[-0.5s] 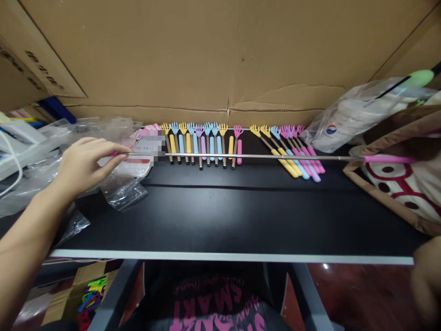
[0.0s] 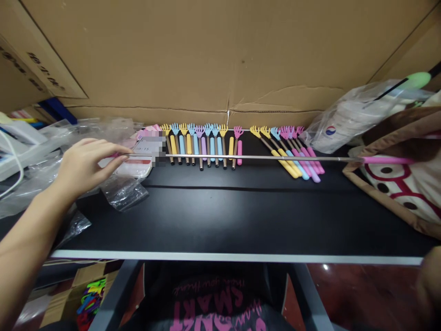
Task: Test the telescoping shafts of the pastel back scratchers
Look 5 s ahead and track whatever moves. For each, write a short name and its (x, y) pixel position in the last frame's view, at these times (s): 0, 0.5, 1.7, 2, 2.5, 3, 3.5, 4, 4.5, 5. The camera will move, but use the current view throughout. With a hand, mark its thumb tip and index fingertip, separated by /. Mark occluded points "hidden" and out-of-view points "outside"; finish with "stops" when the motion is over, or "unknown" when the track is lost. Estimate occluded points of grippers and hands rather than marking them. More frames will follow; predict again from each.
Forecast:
pink telescoping back scratcher: (252, 157) (249, 158) (244, 173) (239, 155) (244, 142) (248, 155) (254, 161) (247, 140) (246, 143) (244, 149)
left hand: (128, 156)/(129, 155) (127, 157)/(130, 154) (224, 170)/(222, 168) (197, 155)/(190, 154) (100, 133)/(101, 138) (181, 149)/(174, 152) (225, 158)/(209, 163) (140, 134)/(133, 136) (109, 134)/(103, 132) (107, 142)/(103, 139)

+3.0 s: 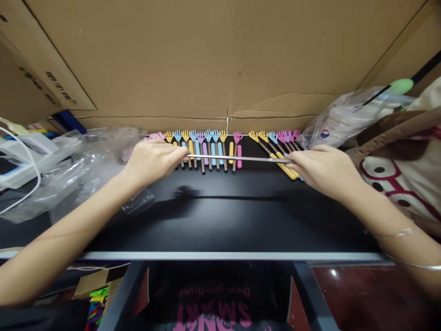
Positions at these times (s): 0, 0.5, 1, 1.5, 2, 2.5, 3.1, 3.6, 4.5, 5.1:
pink telescoping back scratcher: (247, 159) (252, 164) (245, 144) (245, 147) (243, 154) (243, 155) (245, 158) (241, 171) (245, 151) (246, 155)
left hand: (185, 155)/(178, 158) (226, 161)/(211, 167) (147, 142)/(140, 144) (118, 142)/(112, 141) (116, 150)/(112, 147) (121, 147)/(122, 148) (162, 155)/(160, 156) (218, 171)/(217, 171) (123, 141)/(121, 143) (137, 148)/(137, 147)
right hand: (290, 163)/(291, 162) (249, 165)/(254, 166) (322, 152)/(330, 148) (347, 152)/(354, 147) (345, 156)/(357, 158) (338, 155)/(352, 158) (306, 153)/(318, 160) (249, 168)/(252, 170) (347, 157)/(357, 155) (339, 157)/(343, 157)

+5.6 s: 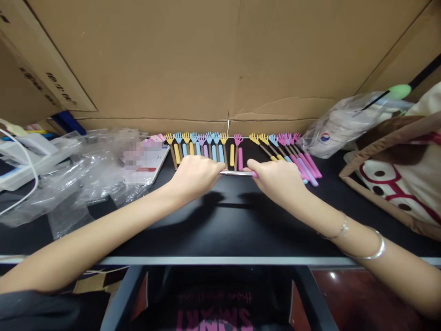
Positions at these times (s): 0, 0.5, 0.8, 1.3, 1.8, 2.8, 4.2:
pink telescoping back scratcher: (241, 173) (253, 177) (255, 168) (260, 165) (251, 158) (241, 164) (235, 170)
left hand: (217, 172)/(214, 174) (229, 178)/(225, 179) (210, 165)/(204, 168) (198, 164)/(188, 166) (127, 153)/(118, 158) (114, 153)/(112, 155) (215, 169)/(207, 172)
right hand: (249, 170)/(256, 174) (243, 175)/(247, 177) (260, 167)/(264, 168) (290, 165)/(292, 165) (343, 166)/(345, 162) (351, 174)/(357, 167) (256, 168)/(268, 171)

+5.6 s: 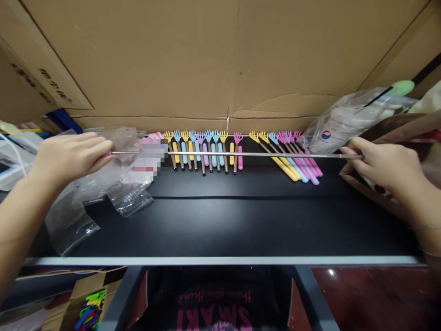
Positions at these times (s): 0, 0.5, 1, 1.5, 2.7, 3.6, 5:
pink telescoping back scratcher: (243, 154) (244, 157) (245, 158) (248, 154) (244, 178) (255, 149) (252, 153)
left hand: (115, 153)/(103, 158) (116, 150)/(102, 155) (126, 152)/(116, 158) (129, 147)/(121, 152) (231, 180)/(218, 178) (164, 147)/(155, 151) (132, 147)/(128, 150)
right hand: (339, 163)/(351, 154) (341, 167)/(354, 160) (340, 166)/(351, 162) (341, 159)/(351, 160) (248, 171)/(251, 172) (331, 148)/(338, 148) (351, 156)/(362, 155)

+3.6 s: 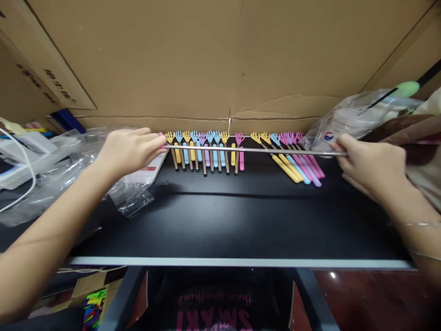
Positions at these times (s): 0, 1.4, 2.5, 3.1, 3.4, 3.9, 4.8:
pink telescoping back scratcher: (256, 150) (254, 154) (250, 155) (245, 161) (246, 167) (247, 165) (250, 162)
left hand: (166, 148)/(157, 151) (134, 148)/(130, 150) (118, 145)/(115, 143) (136, 151)/(136, 150) (158, 159)/(155, 162) (163, 166)/(156, 166) (168, 164)/(167, 162)
right hand: (333, 150)/(340, 150) (354, 158)/(364, 158) (364, 153)/(373, 157) (340, 158)/(349, 164) (326, 162)/(333, 166) (326, 175)/(325, 171) (327, 169)/(328, 164)

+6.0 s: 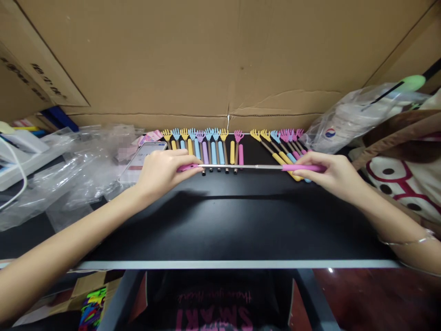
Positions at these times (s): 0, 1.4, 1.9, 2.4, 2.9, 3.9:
pink telescoping back scratcher: (248, 167) (247, 163) (255, 160) (267, 171) (269, 167) (246, 150)
left hand: (207, 169)/(202, 168) (212, 166)/(204, 166) (206, 164)/(199, 164) (214, 172)/(208, 171) (211, 169)/(206, 169) (127, 151)/(126, 150)
right hand: (288, 175)/(288, 172) (266, 165)/(271, 162) (286, 161)/(288, 161) (266, 171)/(266, 171) (275, 169)/(279, 171) (331, 157)/(342, 161)

